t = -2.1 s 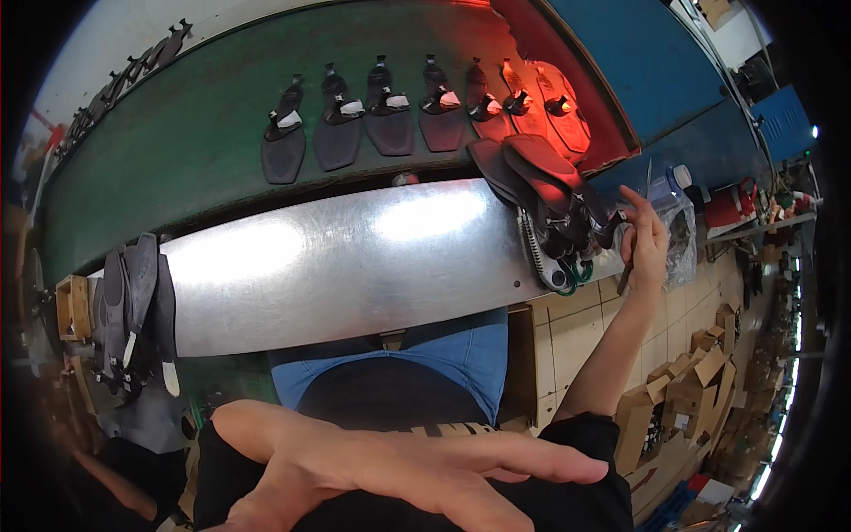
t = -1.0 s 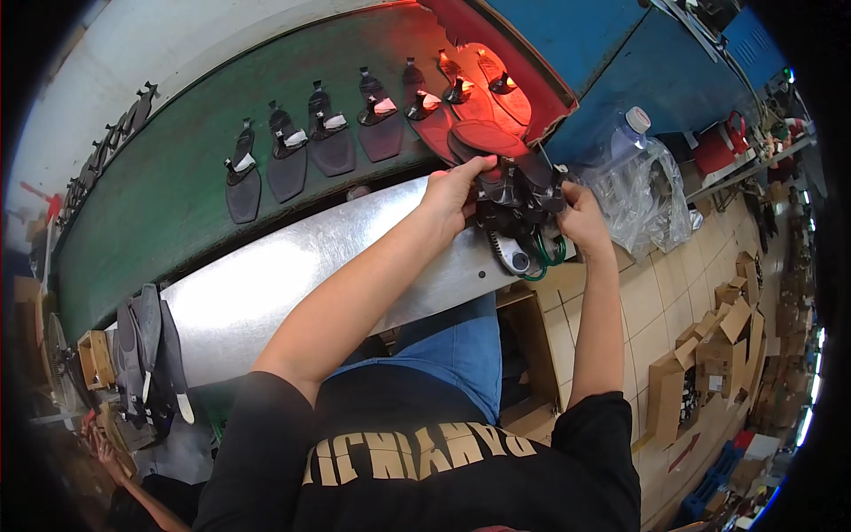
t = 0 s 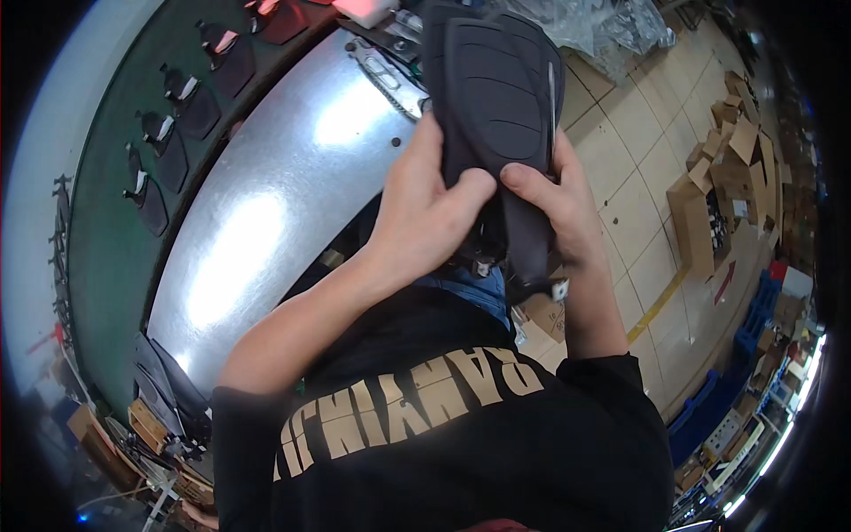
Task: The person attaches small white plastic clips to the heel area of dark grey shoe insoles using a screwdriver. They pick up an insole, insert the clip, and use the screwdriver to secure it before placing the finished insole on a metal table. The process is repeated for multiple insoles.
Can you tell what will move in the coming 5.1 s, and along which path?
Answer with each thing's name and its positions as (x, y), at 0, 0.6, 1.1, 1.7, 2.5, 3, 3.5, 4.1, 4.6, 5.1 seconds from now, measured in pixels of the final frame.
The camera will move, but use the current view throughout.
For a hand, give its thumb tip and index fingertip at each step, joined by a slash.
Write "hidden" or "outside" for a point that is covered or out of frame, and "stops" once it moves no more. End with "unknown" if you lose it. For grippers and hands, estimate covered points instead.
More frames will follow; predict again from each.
stack of dark grey heeled insoles: (495, 140) (554, 216) (508, 222) hidden hidden hidden hidden hidden hidden hidden
screwdriver with brown handle: (553, 120) (587, 213) (551, 212) (550, 147) (305, 116) (303, 125) stops
dark grey heeled insole: (144, 194) (144, 194) (144, 194) (144, 194) (134, 195) (250, 265) (265, 262) (274, 278) stops
left hand: (488, 174)/(477, 115) (428, 157)/(427, 109) (320, 220)/(329, 175) (144, 208)/(145, 193) (129, 204)/(119, 207) (219, 294)/(209, 264) (232, 297)/(218, 275) (237, 305)/(222, 282) (239, 306)/(227, 281) (245, 308)/(232, 280)
right hand: (511, 171)/(510, 120) (563, 202)/(560, 200) (535, 198)/(536, 211) (546, 146)/(539, 124) (316, 117)/(291, 95) (211, 274)/(205, 238) (275, 288)/(258, 247) (291, 299)/(257, 265) (290, 297)/(253, 268) (286, 297)/(246, 274)

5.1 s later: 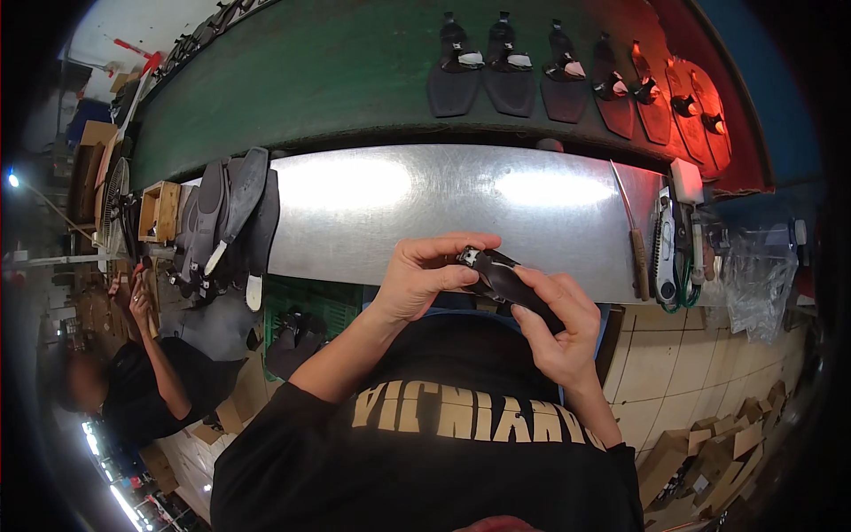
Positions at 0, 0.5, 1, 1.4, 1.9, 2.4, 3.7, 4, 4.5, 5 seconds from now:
screwdriver with brown handle: (634, 227) (634, 227) (634, 227) (634, 227) (634, 227) (634, 227) (634, 227) (634, 227) (631, 212) (485, 283)
dark grey heeled insole: (512, 285) (512, 296) (505, 301) (502, 295) (499, 288) (502, 296) (478, 311) (474, 309) (477, 208) (523, 212)
left hand: (469, 278)/(481, 248) (463, 292)/(482, 263) (458, 297)/(487, 278) (462, 286)/(489, 256) (470, 288)/(495, 255) (475, 289)/(503, 258) (479, 299)/(488, 295) (474, 294)/(482, 293) (411, 226)/(428, 214) (457, 222)/(470, 229)
right hand: (521, 311)/(523, 270) (519, 315)/(519, 277) (513, 319)/(512, 282) (510, 308)/(509, 285) (512, 303)/(506, 294) (499, 323)/(504, 303) (497, 312)/(509, 306) (493, 310)/(500, 306) (626, 223)/(637, 202) (493, 292)/(497, 244)

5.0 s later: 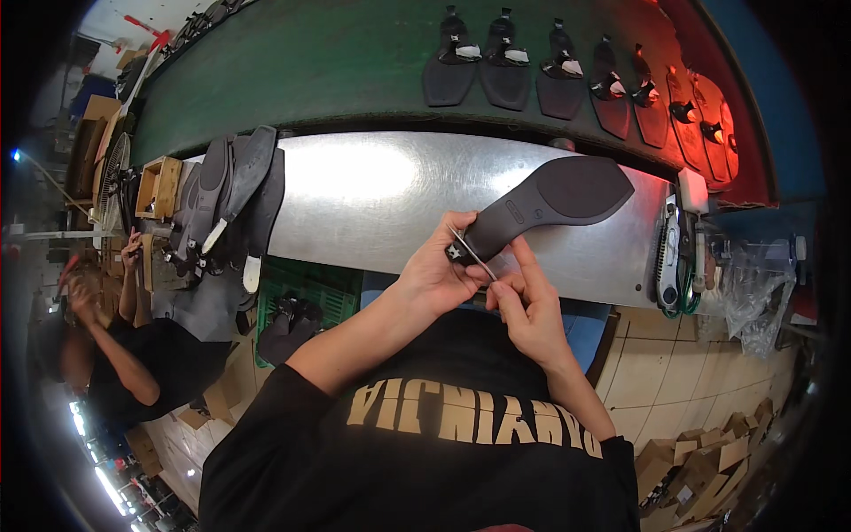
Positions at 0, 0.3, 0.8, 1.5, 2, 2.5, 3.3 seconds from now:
screwdriver with brown handle: (492, 277) (515, 249) (501, 265) (448, 304) (482, 267) (494, 262) (643, 249)
dark grey heeled insole: (535, 207) (531, 211) (529, 227) (530, 210) (473, 162) (487, 172) (632, 212)
left hand: (467, 213)/(480, 222) (471, 216)/(481, 226) (425, 180)/(475, 223) (411, 168)/(450, 216) (429, 181)/(467, 214) (438, 177)/(481, 201) (447, 71)/(438, 61)
right hand: (500, 285)/(506, 238) (519, 266)/(512, 239) (512, 268)/(499, 244) (479, 305)/(475, 293) (490, 282)/(488, 279) (475, 295)/(478, 260) (631, 264)/(635, 241)

